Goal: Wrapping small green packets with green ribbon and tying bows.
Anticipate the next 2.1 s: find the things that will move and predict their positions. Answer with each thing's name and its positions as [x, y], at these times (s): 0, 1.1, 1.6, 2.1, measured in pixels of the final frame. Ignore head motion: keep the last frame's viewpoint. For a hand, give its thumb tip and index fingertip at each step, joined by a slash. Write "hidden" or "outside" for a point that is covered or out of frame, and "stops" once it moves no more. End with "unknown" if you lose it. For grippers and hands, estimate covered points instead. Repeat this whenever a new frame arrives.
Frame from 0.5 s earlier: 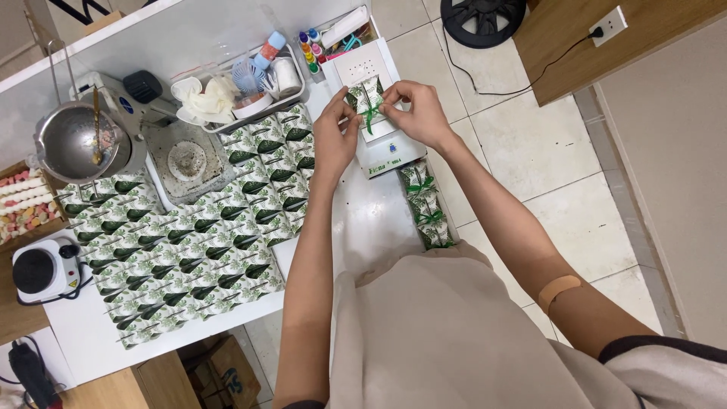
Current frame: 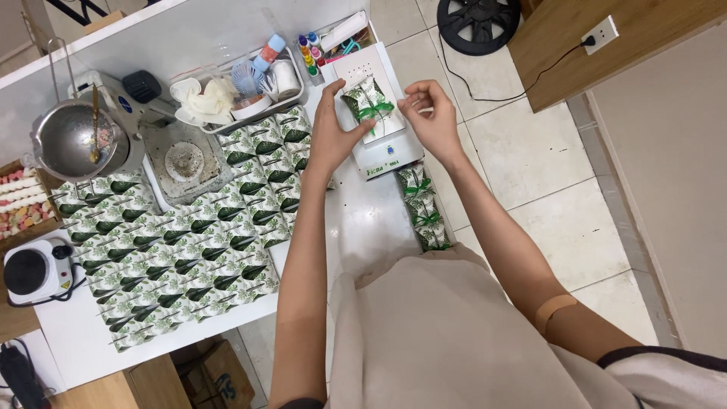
left hand: [373, 124]/[341, 81] [378, 108]/[360, 84] stops
right hand: [397, 107]/[405, 92] [365, 131]/[369, 133] stops

